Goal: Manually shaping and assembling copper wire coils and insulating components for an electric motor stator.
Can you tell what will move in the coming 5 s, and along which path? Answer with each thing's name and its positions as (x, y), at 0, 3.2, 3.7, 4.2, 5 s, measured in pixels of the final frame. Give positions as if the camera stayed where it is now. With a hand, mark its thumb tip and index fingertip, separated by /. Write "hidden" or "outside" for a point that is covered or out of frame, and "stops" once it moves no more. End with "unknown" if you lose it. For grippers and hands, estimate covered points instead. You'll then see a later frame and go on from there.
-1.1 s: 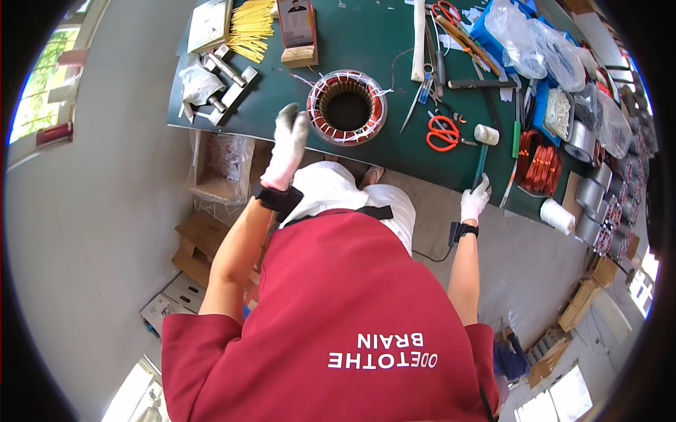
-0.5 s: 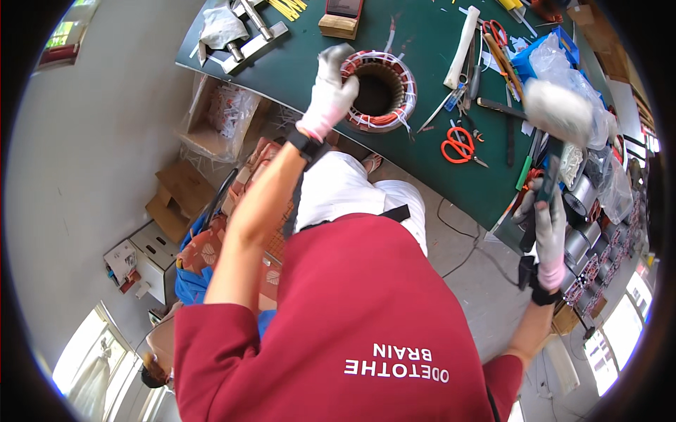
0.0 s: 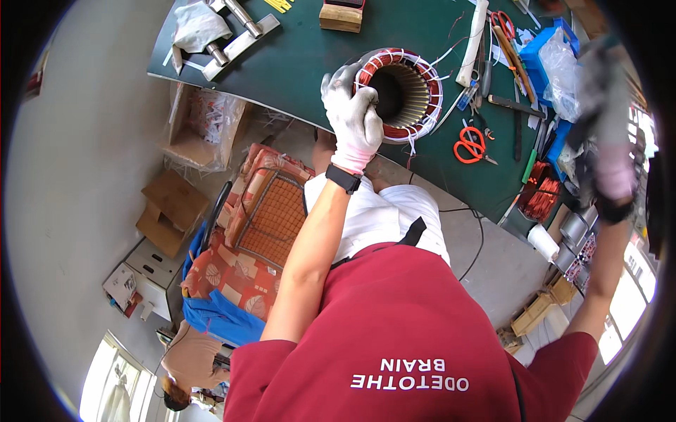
motor stator with copper windings: (395, 95) (390, 100) (388, 99) (383, 102) (384, 104)
white-headed mallet with green handle: hidden hidden (425, 108) (416, 122) (407, 120)
left hand: (363, 107)/(364, 100) (355, 105)/(360, 101) (355, 86)/(361, 81) (348, 104)/(336, 77) (329, 76)/(334, 63)

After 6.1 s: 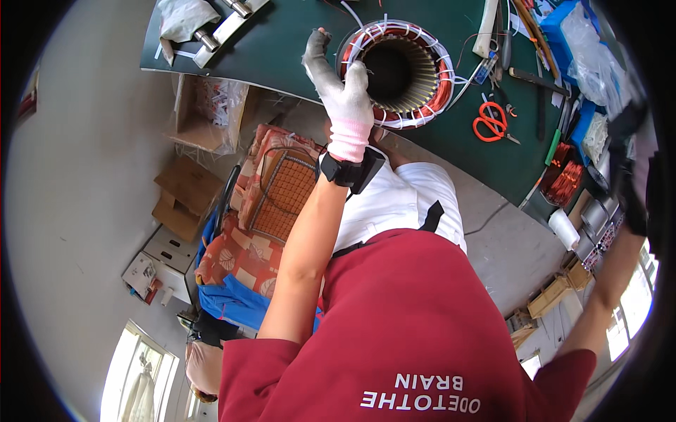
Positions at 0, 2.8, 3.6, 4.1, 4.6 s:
motor stator with copper windings: (396, 74) (395, 68) (393, 59) (408, 60) (410, 59)
white-headed mallet with green handle: hidden (461, 86) (452, 89) (447, 90) (444, 95)
left hand: (354, 63)/(319, 31) (351, 43)/(309, 4) (367, 56)/(347, 22) (365, 35)/outside (370, 56)/(332, 10)

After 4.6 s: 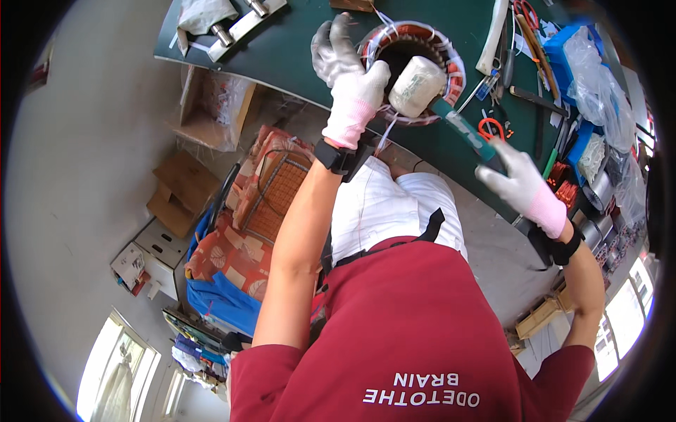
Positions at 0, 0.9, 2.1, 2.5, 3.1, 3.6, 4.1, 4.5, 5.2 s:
white-headed mallet with green handle: (441, 108) (489, 72) (497, 85) stops
left hand: (374, 67)/(342, 20) (314, 27)/(339, 25) (328, 83)/(324, 43) (348, 83)/(340, 40) (369, 85)/(367, 38) (359, 71)/(368, 32) (346, 68)/(366, 32) (339, 60)/(357, 28) (342, 39)/(353, 17)
right hand: (489, 159)/(491, 142) (469, 80)/(462, 75) (472, 176)/(472, 176) (468, 166)/(464, 167) (479, 165)/(474, 163) (473, 160)/(470, 160) (470, 163)/(469, 165) (469, 158)/(467, 161) (412, 183)/(410, 183)

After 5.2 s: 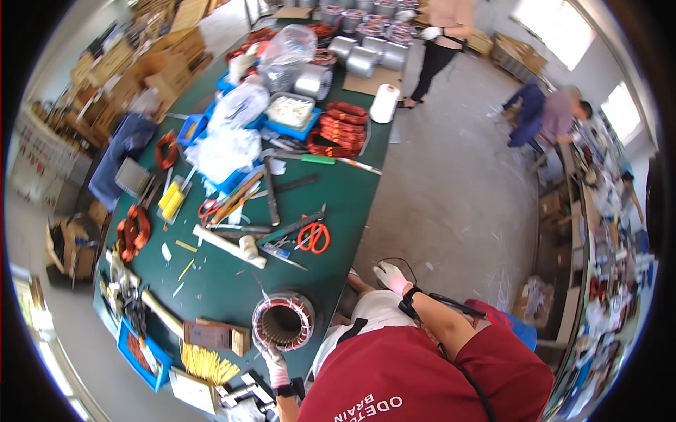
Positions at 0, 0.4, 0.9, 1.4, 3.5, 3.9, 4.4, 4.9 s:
beige round stepped forming plug: hidden hidden hidden (598, 333) (598, 333) (598, 333) (543, 293) (501, 319)
left hand: (268, 342)/(252, 329) (268, 348)/(258, 338) (266, 316)/(267, 311) (269, 285)/(271, 281) (349, 309)/(353, 310) (410, 299)/(412, 296) (413, 299)/(415, 296) (434, 311)/(435, 304)
right hand: (374, 270)/(376, 269) (399, 308)/(401, 308) (411, 274)/(411, 275) (441, 296)/(440, 297) (546, 343)/(542, 328) (550, 339)/(544, 321) (528, 309)/(524, 294) (505, 301)/(495, 292)

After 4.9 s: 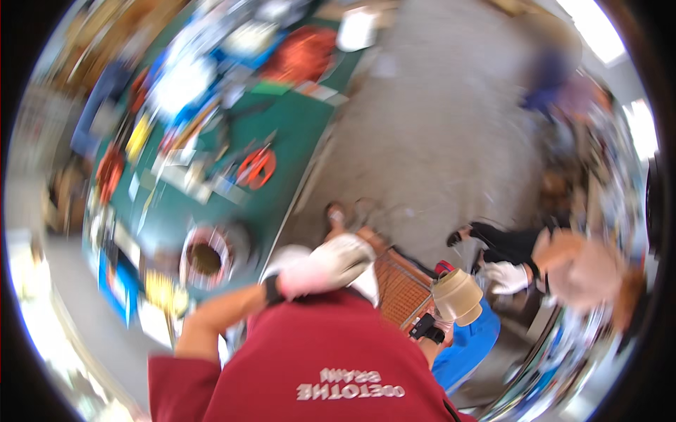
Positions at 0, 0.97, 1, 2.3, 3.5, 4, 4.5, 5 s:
beige round stepped forming plug: (457, 296) (152, 299) (148, 303) (170, 282) (205, 260) (218, 262) (215, 261) (225, 262)
long white plastic bar: (182, 177) (182, 177) (182, 177) (182, 177) (182, 177) (189, 177) (175, 212) (185, 150)
left hand: (365, 270)/(371, 262) (205, 269)/(195, 260) (206, 270)/(192, 263) (208, 246)/(202, 244) (222, 256)/(214, 251) (197, 285)/(191, 287) (211, 283)/(194, 278) (225, 256)/(221, 244)
right hand: (476, 271)/(467, 256) (209, 219)/(207, 219) (207, 220)/(206, 220) (244, 269)/(223, 260) (235, 198)/(233, 201) (203, 187)/(191, 167) (207, 190)/(199, 187) (204, 168)/(205, 163)

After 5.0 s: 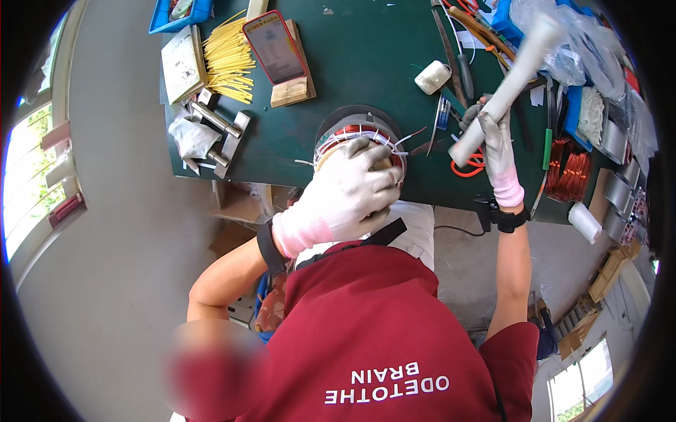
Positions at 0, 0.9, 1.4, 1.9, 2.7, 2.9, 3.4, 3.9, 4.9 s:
white-headed mallet with green handle: (449, 97) (449, 97) (457, 82) (414, 94) (383, 86) outside (370, 37) (361, 85) (447, 132)
long white plastic bar: (505, 91) (367, 136) (371, 98) (373, 137) (320, 116) (245, 84) (205, 129) (248, 134) (314, 55)
left hand: (381, 206)/(393, 193) (426, 150)/(395, 145) (408, 117)/(386, 124) (401, 143)/(391, 150) (341, 132)/(327, 138) (288, 101)/(293, 113) (248, 137)/(254, 144) (274, 161)/(273, 165) (305, 82)/(306, 76)
right hand: (477, 113)/(476, 99) (466, 115)/(469, 105) (469, 105)/(466, 89) (439, 112)/(444, 117) (417, 102)/(421, 97) (437, 31)/(434, 44) (397, 35)/(395, 42) (390, 92)/(393, 83) (433, 167)/(430, 156)

